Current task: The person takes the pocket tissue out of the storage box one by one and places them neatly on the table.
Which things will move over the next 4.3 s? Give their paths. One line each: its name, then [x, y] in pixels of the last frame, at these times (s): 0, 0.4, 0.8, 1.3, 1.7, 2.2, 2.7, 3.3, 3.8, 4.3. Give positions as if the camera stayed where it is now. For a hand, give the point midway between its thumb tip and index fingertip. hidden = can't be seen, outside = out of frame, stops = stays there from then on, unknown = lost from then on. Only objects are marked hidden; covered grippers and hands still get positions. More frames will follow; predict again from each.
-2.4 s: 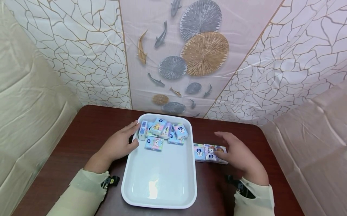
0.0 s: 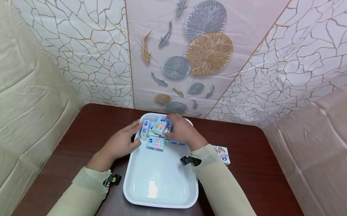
blue tissue pack with yellow cartoon: [160, 126] [161, 126] [161, 126] [166, 127] [172, 130] [180, 132] [190, 135] [206, 140] [215, 144] [226, 147]
right hand: [169, 126] [166, 126] [167, 126] [173, 127] [180, 129] [186, 132] [196, 135] [212, 141] [222, 145] [232, 148]

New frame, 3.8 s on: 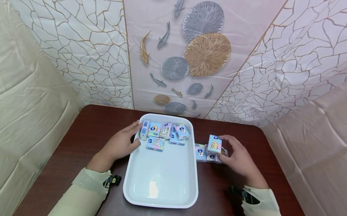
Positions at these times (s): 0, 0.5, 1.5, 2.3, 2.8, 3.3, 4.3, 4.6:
blue tissue pack with yellow cartoon: [215, 144] [226, 147] [237, 153] [234, 156] stops
right hand: [222, 145] [231, 148] [242, 152] [238, 154] [237, 154] [237, 154] [231, 149] [224, 147]

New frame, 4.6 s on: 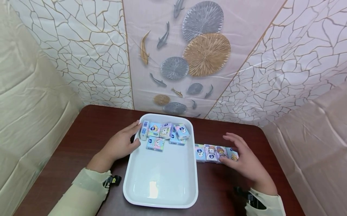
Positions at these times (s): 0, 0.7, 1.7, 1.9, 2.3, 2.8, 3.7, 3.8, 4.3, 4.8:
right hand: [224, 147] [205, 143] [173, 139] [169, 137] [165, 136] [161, 139] [159, 143] stops

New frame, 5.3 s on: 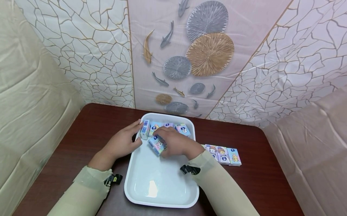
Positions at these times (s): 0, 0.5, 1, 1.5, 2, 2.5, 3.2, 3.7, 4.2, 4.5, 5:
blue and pink tissue pack: [157, 145] [162, 143] [175, 139] [186, 141] [200, 144] [211, 145] [234, 149] [245, 151] [247, 153] [246, 156] [245, 156]
right hand: [161, 143] [165, 142] [177, 138] [188, 140] [201, 142] [213, 144] [236, 148] [247, 150] [249, 152] [249, 154] [245, 156]

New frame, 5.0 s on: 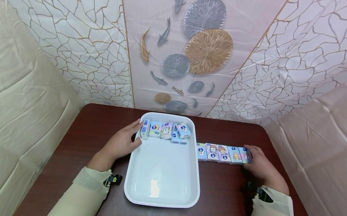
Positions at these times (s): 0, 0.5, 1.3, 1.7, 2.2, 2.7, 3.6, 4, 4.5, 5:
right hand: [246, 154] [246, 154] [244, 147] [231, 142] [204, 146] [197, 148] [183, 142] [179, 138] [175, 134] [173, 128]

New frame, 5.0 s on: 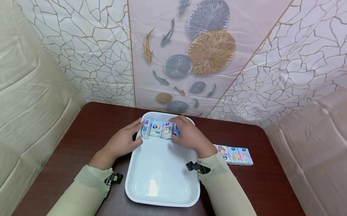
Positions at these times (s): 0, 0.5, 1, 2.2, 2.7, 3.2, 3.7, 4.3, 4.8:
purple tissue pack with white cartoon: [168, 130] [168, 130] [167, 130] [170, 131] [178, 134] [187, 143] [195, 149] [202, 159] [209, 167]
right hand: [174, 128] [173, 127] [171, 128] [176, 129] [184, 133] [192, 142] [199, 149] [207, 158] [213, 165]

